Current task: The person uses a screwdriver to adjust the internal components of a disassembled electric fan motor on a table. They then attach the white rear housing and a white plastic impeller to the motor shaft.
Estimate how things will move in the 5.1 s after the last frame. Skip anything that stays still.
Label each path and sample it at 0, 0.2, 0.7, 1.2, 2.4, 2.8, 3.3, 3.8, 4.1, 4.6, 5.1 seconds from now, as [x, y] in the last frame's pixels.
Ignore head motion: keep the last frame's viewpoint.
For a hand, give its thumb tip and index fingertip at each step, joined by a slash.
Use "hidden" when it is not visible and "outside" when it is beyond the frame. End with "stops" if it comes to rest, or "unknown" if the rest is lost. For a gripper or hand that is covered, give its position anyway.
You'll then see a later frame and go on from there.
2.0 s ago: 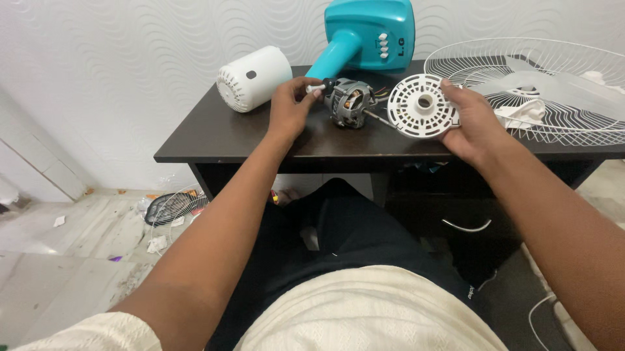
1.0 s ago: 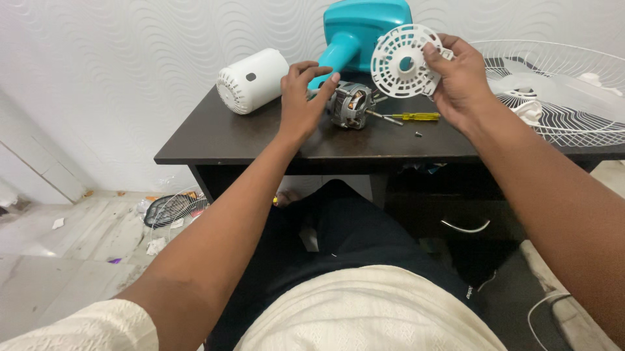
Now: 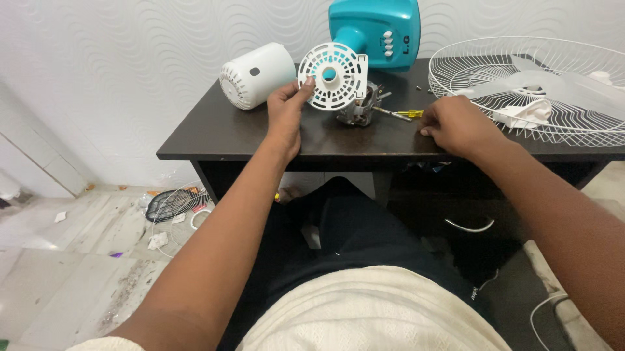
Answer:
white round slotted motor cover: [331, 76] [332, 77] [327, 75] [340, 82] [507, 90] [523, 89] stops
metal fan motor with black gearbox: [358, 107] [358, 107] [358, 107] [358, 107] [352, 101] [353, 100] [349, 100] [353, 84] [353, 82] [328, 81] [317, 78]
small metal screw: [421, 132] hidden hidden hidden [427, 92] stops
left hand: [311, 81]/[317, 86] [313, 81]/[320, 88] [311, 80]/[317, 83] [320, 83]/[323, 89] [336, 102]/[326, 77] [331, 102]/[326, 84] [331, 92]/[327, 89] [335, 88]/[318, 57] [353, 107]/[340, 71] [345, 97]/[332, 80] [342, 99]/[315, 74]
right hand: [426, 133]/[422, 128] [427, 117]/[422, 118] [416, 90]/[418, 78] [350, 105]/[356, 40] [486, 104]/[516, 76] [421, 90]/[430, 77] [352, 128]/[359, 78] [368, 103]/[362, 74] [372, 96]/[358, 72] [358, 80]/[339, 75] [447, 107]/[458, 96]

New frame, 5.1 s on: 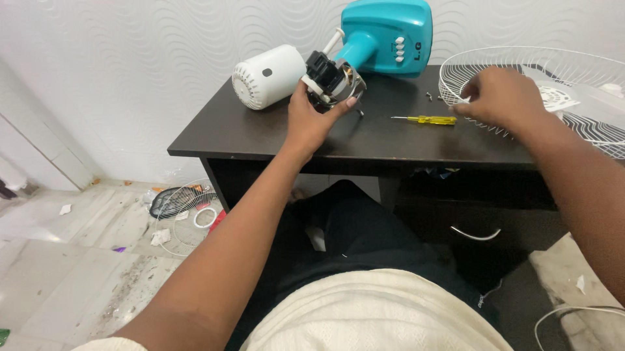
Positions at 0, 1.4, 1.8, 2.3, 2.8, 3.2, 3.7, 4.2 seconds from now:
metal fan motor with black gearbox: [333, 81] [335, 87] [335, 88] [354, 85] [373, 84] [366, 74] stops
small metal screw: [431, 98] hidden hidden hidden [405, 109] [402, 107] [395, 101] [380, 85]
left hand: [355, 102]/[328, 76] [353, 113]/[319, 73] [353, 112]/[319, 72] [365, 115]/[348, 59] [377, 115]/[364, 48] [376, 105]/[345, 41] [381, 104]/[343, 39] [380, 102]/[341, 38]
right hand: [459, 113]/[470, 102] [423, 99]/[428, 92] [384, 111]/[376, 105] [396, 114]/[388, 110] [408, 101]/[411, 94] [402, 105]/[405, 101] [397, 103]/[398, 98] [385, 91]/[386, 83]

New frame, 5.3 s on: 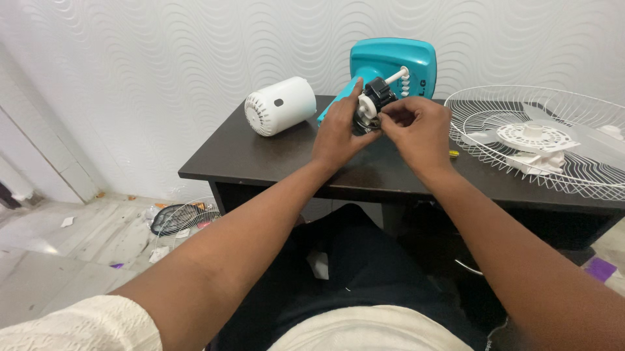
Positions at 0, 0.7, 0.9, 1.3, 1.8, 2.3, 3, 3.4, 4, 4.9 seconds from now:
yellow screwdriver: [453, 153] [453, 153] [453, 153] [453, 153] [419, 154] [438, 125] [415, 121] stops
right hand: [381, 116]/[383, 109] [379, 118]/[384, 112] [381, 119]/[384, 113] [381, 126]/[382, 118] [423, 156]/[423, 150] [427, 126]/[431, 119] [397, 120]/[404, 114] [396, 120]/[402, 114] [393, 121]/[412, 112] [412, 125]/[427, 110]

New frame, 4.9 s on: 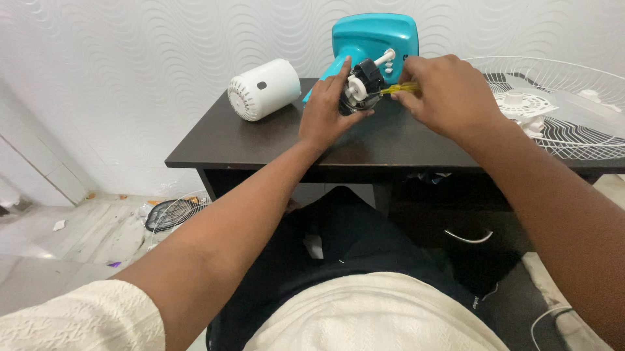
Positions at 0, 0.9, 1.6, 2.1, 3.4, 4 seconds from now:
yellow screwdriver: [397, 89] [395, 88] [388, 96] [403, 90] [383, 96] [392, 93]

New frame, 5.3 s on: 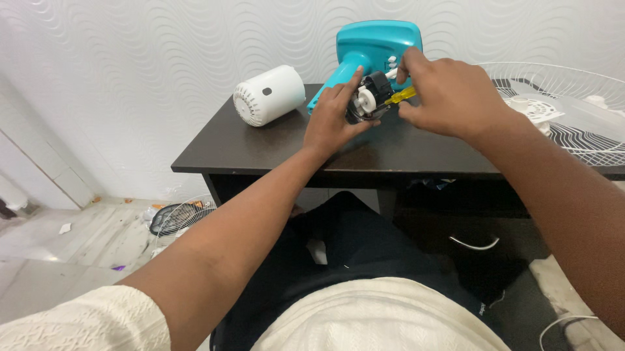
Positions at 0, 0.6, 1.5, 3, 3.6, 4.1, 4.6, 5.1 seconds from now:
metal fan motor with black gearbox: [370, 98] [371, 96] [372, 98] [379, 116] [381, 119] [382, 118] [379, 115] [368, 94]
yellow screwdriver: [400, 96] [408, 91] [401, 97] [402, 129] [402, 137] [410, 139] [419, 143] [414, 137]
left hand: [377, 128]/[361, 65] [377, 125]/[358, 64] [378, 126]/[361, 70] [378, 142]/[373, 94] [376, 140]/[373, 96] [377, 138]/[374, 97] [377, 139]/[370, 95] [379, 119]/[356, 80]
right hand: [405, 112]/[413, 81] [399, 100]/[418, 85] [403, 101]/[408, 90] [404, 136]/[415, 129] [398, 143]/[409, 143] [398, 139]/[400, 139] [403, 139]/[408, 138] [410, 147]/[416, 128]

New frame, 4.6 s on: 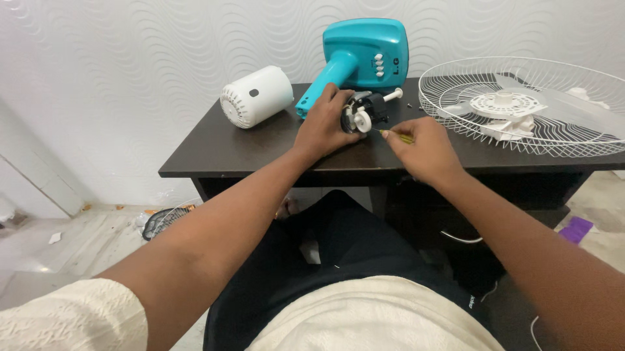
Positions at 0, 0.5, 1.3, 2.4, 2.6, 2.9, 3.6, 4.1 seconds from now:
metal fan motor with black gearbox: [363, 112] [351, 91] [341, 89] stops
yellow screwdriver: [400, 137] [397, 132] [387, 133] [387, 133] [387, 133] [387, 133] [387, 133] [385, 121]
small metal screw: [409, 105] [409, 105] hidden [362, 89] [359, 89] [356, 89] [354, 89] hidden
left hand: [362, 135]/[354, 92] [363, 116]/[338, 77] [356, 112]/[328, 77] [358, 113]/[329, 73] [359, 114]/[330, 72] [358, 114]/[329, 72] stops
right hand: [387, 135]/[393, 134] [395, 142]/[401, 124] [412, 104]/[410, 103] [365, 94]/[367, 89] [361, 93]/[363, 89] [359, 93]/[365, 90] [357, 91]/[364, 94] [397, 128]/[400, 122]

